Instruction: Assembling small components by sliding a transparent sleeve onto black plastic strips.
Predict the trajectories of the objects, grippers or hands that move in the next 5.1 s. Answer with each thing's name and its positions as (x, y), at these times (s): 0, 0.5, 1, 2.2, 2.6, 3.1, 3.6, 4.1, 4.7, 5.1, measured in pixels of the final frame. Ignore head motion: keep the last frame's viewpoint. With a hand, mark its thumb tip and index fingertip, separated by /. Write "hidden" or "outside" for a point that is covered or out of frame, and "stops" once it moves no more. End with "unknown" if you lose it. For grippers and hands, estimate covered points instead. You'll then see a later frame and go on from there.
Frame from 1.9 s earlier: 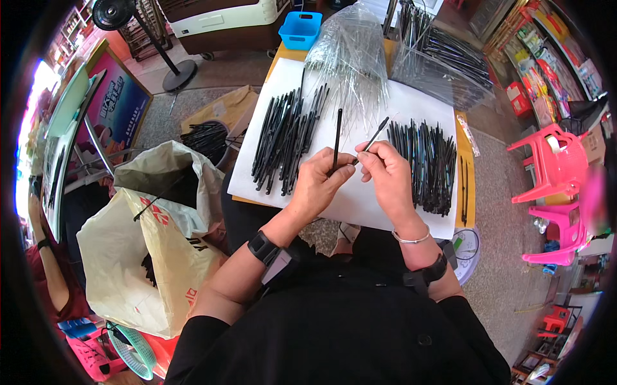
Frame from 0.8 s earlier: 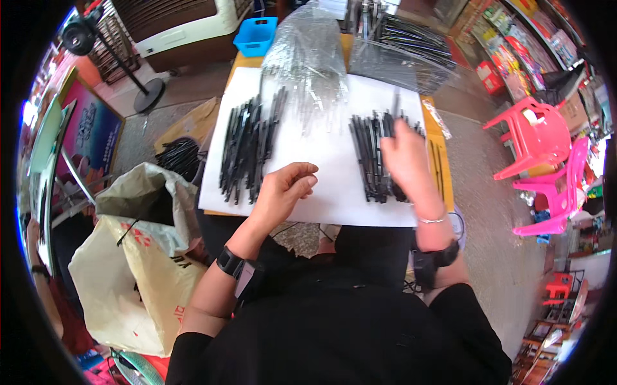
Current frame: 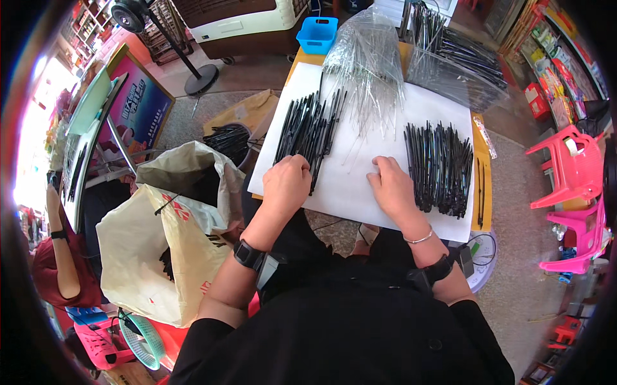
black hinged strip: hidden (316, 153) (351, 158) (353, 140) (363, 150) (366, 158) (370, 168) (351, 170) (357, 173) (359, 174)
thin clear sleeve: hidden hidden hidden (392, 164) (377, 162) (375, 164) hidden hidden (398, 151) (399, 151)
left hand: (308, 172)/(304, 168) (296, 174)/(294, 172) (336, 193)/(338, 191) (351, 176)/(355, 167) (353, 186)/(356, 175) (351, 189)/(356, 175) (352, 194)/(360, 180) (352, 173)/(347, 176) (361, 183)/(363, 179) (362, 185)/(361, 182)
right hand: (373, 173)/(378, 163) (371, 176)/(373, 167) (344, 168)/(343, 165) (405, 155)/(405, 151) (384, 155)/(382, 152) (375, 158)/(372, 156) (371, 164)/(370, 164) (381, 171)/(375, 165) (388, 163)/(381, 162) (388, 163)/(379, 162)

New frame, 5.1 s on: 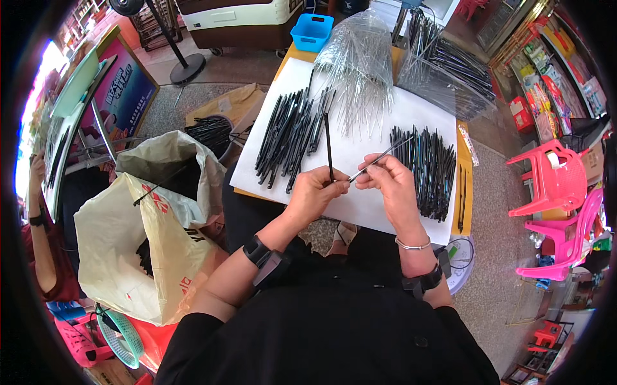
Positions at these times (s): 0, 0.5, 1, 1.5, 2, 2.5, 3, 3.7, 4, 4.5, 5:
black hinged strip: (345, 173) (348, 168) (353, 165) (353, 163) (384, 144) hidden hidden hidden hidden hidden hidden
black hinged strip: hidden hidden hidden hidden hidden hidden hidden hidden hidden (258, 139) (359, 151)
left hand: (347, 184)/(346, 182) (349, 177)/(351, 176) (353, 177)/(353, 172) (352, 173)/(353, 171) (364, 191)/(368, 181) (303, 161)/(301, 153) (280, 158)/(273, 158) (271, 170)/(264, 161) (276, 173)/(265, 162) (246, 159)/(251, 156) (330, 180)/(330, 172)
right hand: (375, 164)/(366, 162) (375, 160)/(365, 159) (368, 166)/(363, 160) (361, 161)/(363, 147) (369, 164)/(382, 150) (436, 169)/(442, 162) (366, 171)/(369, 163) (355, 174)/(356, 171) (355, 174)/(355, 171) (355, 173)/(356, 172) (340, 158)/(344, 151)

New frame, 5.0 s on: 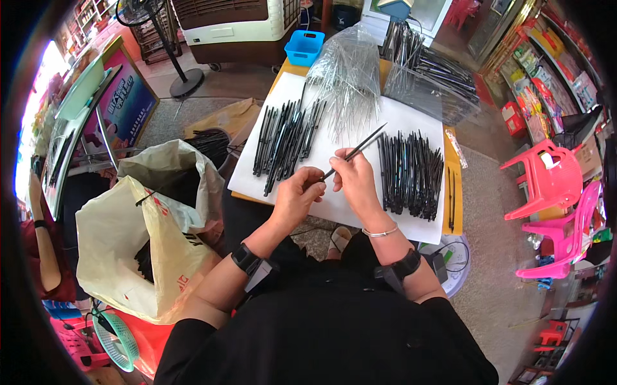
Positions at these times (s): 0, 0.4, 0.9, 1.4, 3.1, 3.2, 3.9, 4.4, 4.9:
black hinged strip: (349, 156) (334, 154) (319, 141) (324, 145) (318, 143) (318, 143) (318, 141) (320, 146) (329, 148)
thin clear sleeve: hidden hidden hidden hidden hidden hidden (368, 120) (370, 157) (353, 173)
left hand: (322, 183)/(322, 177) (323, 172)/(327, 172) (316, 169)/(319, 165) (318, 174)/(322, 170) (314, 169)/(317, 166) unknown
right hand: (331, 162)/(336, 157) (336, 157)/(336, 153) (351, 106)/(351, 102) (348, 102)/(348, 102) (381, 134)/(384, 133) (378, 132)/(381, 130) (377, 119)/(372, 118) (383, 151)/(377, 151) (362, 164)/(359, 161)

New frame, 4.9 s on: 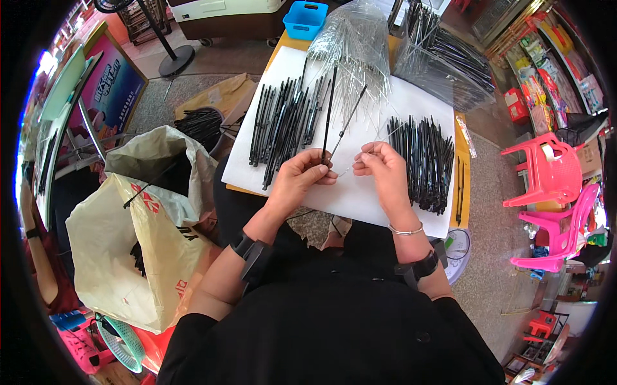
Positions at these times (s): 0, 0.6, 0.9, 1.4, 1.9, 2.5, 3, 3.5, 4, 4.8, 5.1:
black hinged strip: (334, 133) (342, 141) (349, 150) (353, 167) (355, 163) (359, 155) (351, 159) (341, 166) (337, 166) (336, 163) (346, 153)
thin clear sleeve: (360, 161) (359, 150) (371, 145) hidden hidden hidden hidden (374, 147) hidden hidden hidden
left hand: (323, 167)/(329, 158) (327, 171)/(333, 158) (329, 176)/(336, 162) (331, 186)/(342, 173) (338, 181)/(338, 180) (342, 178)/(338, 178) (337, 178)/(333, 175) (341, 174)/(339, 175) (343, 172)/(345, 169) stops
right hand: (370, 152)/(367, 148) (359, 146)/(356, 144) (358, 146)/(355, 143) (353, 154)/(348, 154) (368, 155)/(359, 152) (363, 158)/(356, 161) (364, 157)/(357, 157) (358, 159)/(354, 159) (358, 158)/(353, 156) (349, 157)/(348, 146) (365, 149)/(364, 138)

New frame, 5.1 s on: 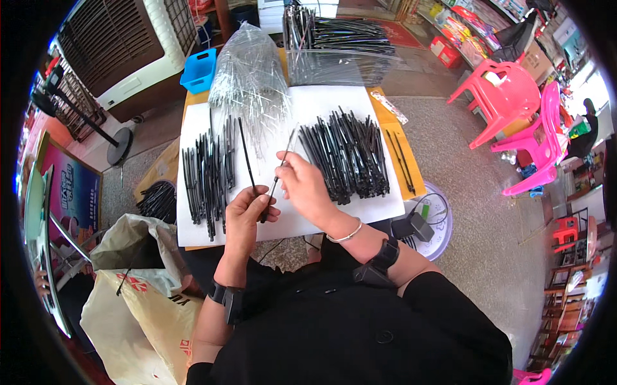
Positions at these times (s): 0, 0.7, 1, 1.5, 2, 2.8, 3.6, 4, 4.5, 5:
black hinged strip: (266, 181) (365, 138) hidden hidden hidden hidden hidden hidden hidden hidden
black hinged strip: hidden hidden hidden hidden (230, 205) (257, 174) (269, 187) (269, 184) (266, 187) (262, 191)
thin clear sleeve: hidden (271, 175) (271, 175) (271, 175) (271, 175) (282, 170) (263, 174) (229, 205) (235, 207) hidden
left hand: (267, 196)/(271, 193) (266, 205)/(270, 201) (229, 196)/(230, 192) (231, 220)/(222, 218) (217, 218)/(216, 217) (259, 199)/(257, 196) (265, 211)/(263, 204) (268, 212)/(267, 202) (268, 212)/(266, 201) (266, 206)/(265, 206)
right hand: (280, 170)/(278, 160) (365, 143)/(369, 141) (340, 146)/(345, 138) (290, 179)/(293, 174) (297, 189)/(300, 186) (303, 181)/(306, 177) (295, 170)/(292, 171) (280, 180)/(278, 181) (280, 182)/(278, 183) (275, 184)/(275, 186)

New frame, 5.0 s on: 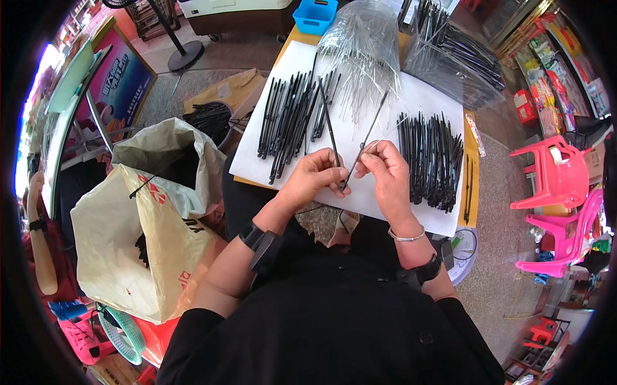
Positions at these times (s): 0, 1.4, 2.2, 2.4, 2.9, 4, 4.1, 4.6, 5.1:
black hinged strip: (348, 156) (348, 160) (350, 157) (352, 155) (352, 157) (415, 129) (426, 135) hidden hidden
left hand: (344, 172)/(342, 171) (352, 168)/(349, 169) (357, 171)/(354, 168) (362, 166)/(362, 161) (360, 169)/(360, 165) (407, 151)/(405, 141) (421, 156)/(417, 146) (390, 148)/(388, 143) (281, 171)/(271, 156)
right hand: (367, 155)/(365, 157) (372, 151)/(361, 150) (371, 152)/(363, 154) (371, 150)/(366, 151) (366, 153)/(366, 142) (358, 184)/(357, 180) (358, 187)/(359, 181) (364, 186)/(363, 182) (365, 184)/(362, 179)

